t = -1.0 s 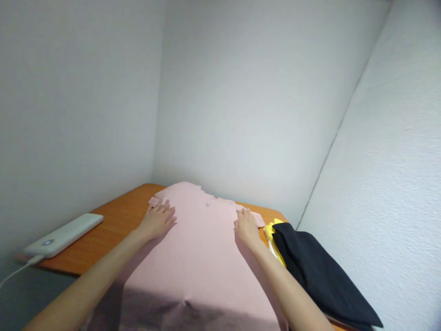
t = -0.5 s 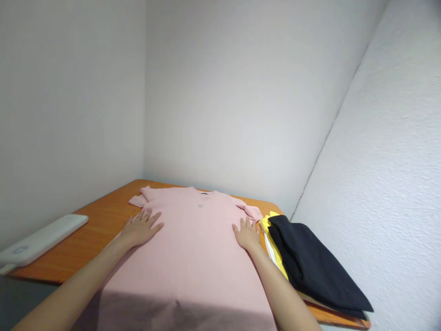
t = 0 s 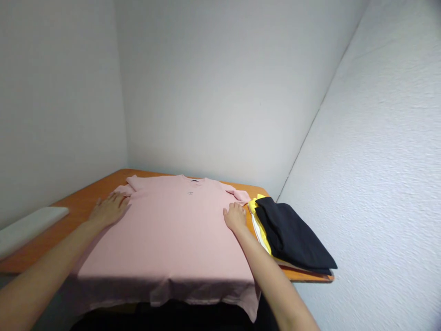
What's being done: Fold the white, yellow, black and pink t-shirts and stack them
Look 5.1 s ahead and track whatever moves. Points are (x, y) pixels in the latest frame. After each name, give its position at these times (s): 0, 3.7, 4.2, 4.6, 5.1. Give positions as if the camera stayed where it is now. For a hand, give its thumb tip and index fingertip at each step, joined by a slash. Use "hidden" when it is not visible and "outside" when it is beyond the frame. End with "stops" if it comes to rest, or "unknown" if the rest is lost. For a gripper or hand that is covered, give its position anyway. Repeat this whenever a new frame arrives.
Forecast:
pink t-shirt: (172, 239) (150, 243) (186, 240) (181, 239) (173, 232)
left hand: (128, 200)/(126, 197) (88, 315)/(90, 315) unknown

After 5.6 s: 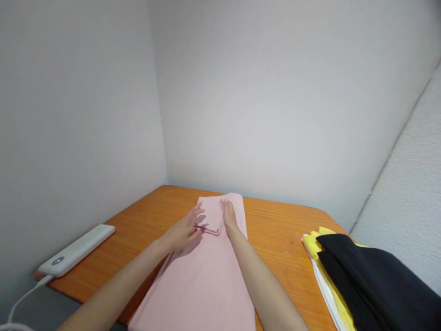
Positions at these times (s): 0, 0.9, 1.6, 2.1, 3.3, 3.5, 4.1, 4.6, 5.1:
pink t-shirt: (207, 265) (204, 298) (202, 296) outside hidden (203, 317) (219, 249) (216, 249) (217, 274)
white t-shirt: (326, 292) (326, 292) (326, 292) (326, 292) (326, 292) (326, 292) (326, 292) (326, 292) (331, 313)
left hand: (200, 230)/(206, 215) (172, 268)/(176, 250) outside outside unknown

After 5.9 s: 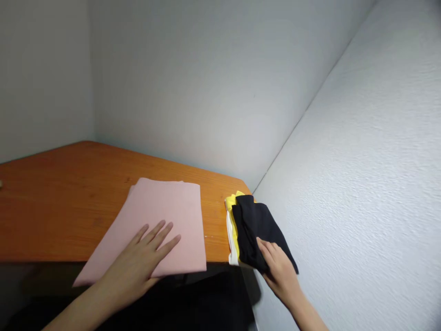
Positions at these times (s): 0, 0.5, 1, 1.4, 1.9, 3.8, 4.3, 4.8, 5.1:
pink t-shirt: (158, 225) (166, 215) (171, 228) (171, 222) (266, 171) (159, 105) outside (5, 119) (5, 119)
black t-shirt: (262, 232) (256, 228) (249, 222) (266, 227) (266, 227) (164, 61) (11, 152) (30, 148) (30, 148)
yellow t-shirt: (232, 208) (228, 207) (223, 205) (230, 199) (230, 199) (207, 96) (56, 135) (79, 140) (79, 140)
white t-shirt: (232, 244) (230, 243) (228, 243) (230, 214) (230, 214) (207, 131) (80, 140) (105, 150) (97, 146)
left hand: (154, 271)/(182, 239) (183, 261)/(193, 239) (187, 264)/(193, 237) (142, 262)/(159, 239) (251, 191)/(256, 183) (72, 218)/(74, 205) (65, 219)/(70, 208) stops

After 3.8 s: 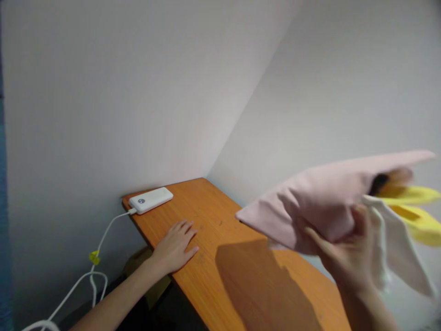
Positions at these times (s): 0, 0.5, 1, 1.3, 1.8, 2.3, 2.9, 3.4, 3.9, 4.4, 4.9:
pink t-shirt: (324, 198) (187, 167) (190, 162) stops
black t-shirt: (379, 183) (186, 182) (190, 180) stops
yellow t-shirt: (413, 213) (204, 176) (210, 182) stops
white t-shirt: (396, 248) (210, 181) (218, 191) (217, 188) (241, 253) (244, 326) (243, 327) outside outside outside outside
left hand: (198, 245)/(199, 233) (194, 243)/(195, 234) (193, 242)/(195, 233) (193, 243)/(195, 233) (196, 242)/(196, 232) (200, 245)/(197, 233) (227, 242)/(224, 244) (295, 324)/(276, 319) (281, 274)/(271, 282) unknown
right hand: (285, 205)/(299, 187) (202, 193)/(204, 191) (217, 177)/(218, 180) (225, 173)/(226, 178) (270, 261)/(259, 255) outside (307, 315)/(297, 308) (282, 311)/(288, 330) outside unknown

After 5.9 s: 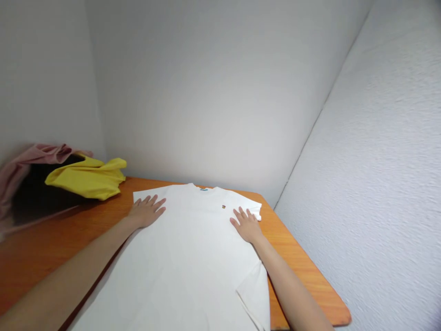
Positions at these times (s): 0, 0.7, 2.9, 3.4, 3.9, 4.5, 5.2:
white t-shirt: (189, 257) (197, 264) (151, 261) (163, 271) (161, 263) (158, 251) (162, 253)
left hand: (164, 207)/(164, 199) (187, 257)/(191, 239) (85, 307)/outside unknown
right hand: (232, 219)/(235, 210) (284, 293)/(302, 317) (157, 178)/(161, 176) (159, 195)/(162, 189) (156, 210)/(171, 197) (158, 206)/(172, 195) (185, 202)/(185, 190)

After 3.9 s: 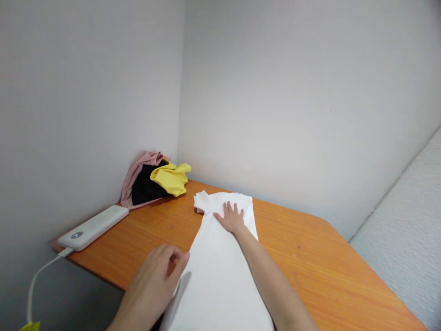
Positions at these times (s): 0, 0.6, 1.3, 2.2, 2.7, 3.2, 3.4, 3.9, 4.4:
white t-shirt: (217, 267) (214, 254) (219, 257) (220, 258) (224, 287) (232, 288) (229, 289) (238, 330) (236, 243)
left hand: (188, 256)/(182, 266) (209, 204)/(206, 204) (212, 217)/(222, 216) (212, 224)/(220, 222) (204, 254)/(217, 240) (167, 328)/(201, 296) (175, 304)/(201, 304) unknown
right hand: (214, 213)/(225, 204) (217, 210)/(226, 202) (239, 211)/(238, 199) (224, 211)/(225, 203) (233, 244)/(232, 224) outside/(269, 327) outside/(262, 323) outside (275, 218)/(278, 222)

